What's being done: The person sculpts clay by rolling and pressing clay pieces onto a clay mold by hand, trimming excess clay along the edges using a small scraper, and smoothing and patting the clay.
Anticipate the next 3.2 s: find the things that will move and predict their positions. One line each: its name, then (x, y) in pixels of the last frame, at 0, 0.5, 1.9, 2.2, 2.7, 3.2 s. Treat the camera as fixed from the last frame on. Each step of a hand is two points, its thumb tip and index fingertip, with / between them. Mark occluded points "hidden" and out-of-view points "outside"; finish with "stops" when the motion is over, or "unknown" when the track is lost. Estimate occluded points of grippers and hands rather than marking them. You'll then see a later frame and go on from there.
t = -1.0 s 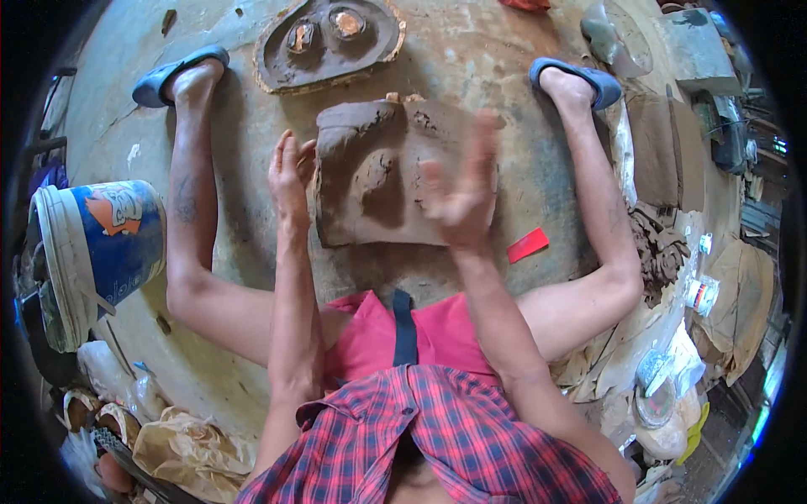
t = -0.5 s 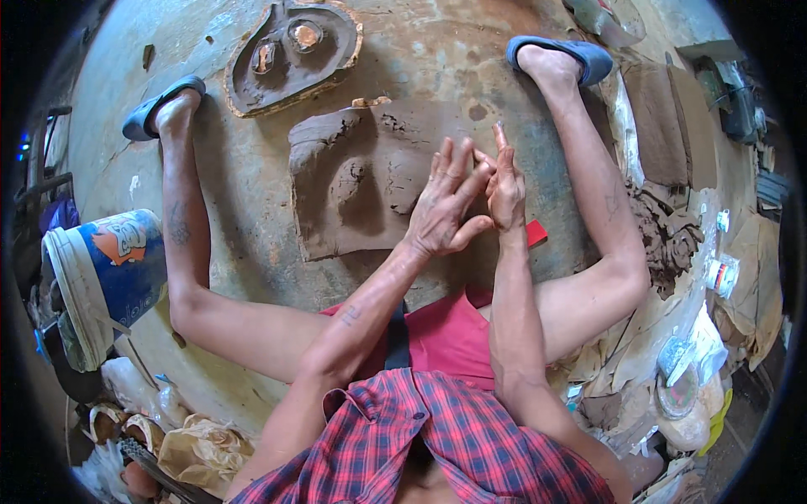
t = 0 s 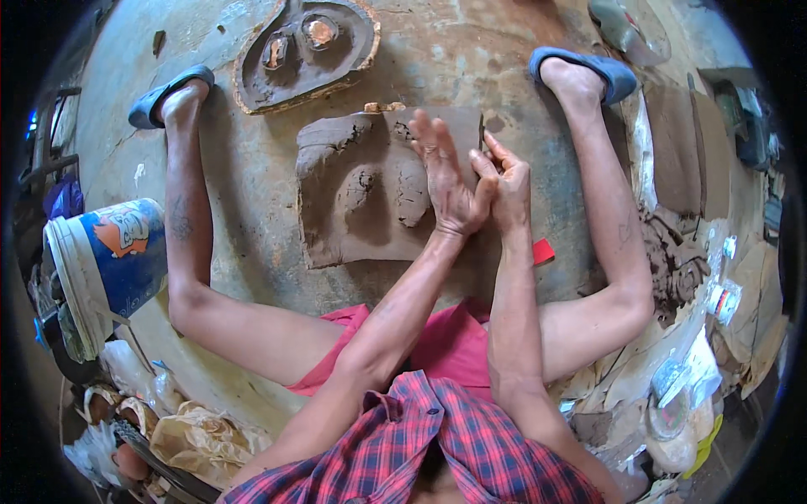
right hand: (475, 155)/(484, 133) (486, 162)/(487, 140) (428, 150)/(405, 131) (428, 167)/(422, 138) (398, 187)/(429, 154) (396, 179)/(427, 160)

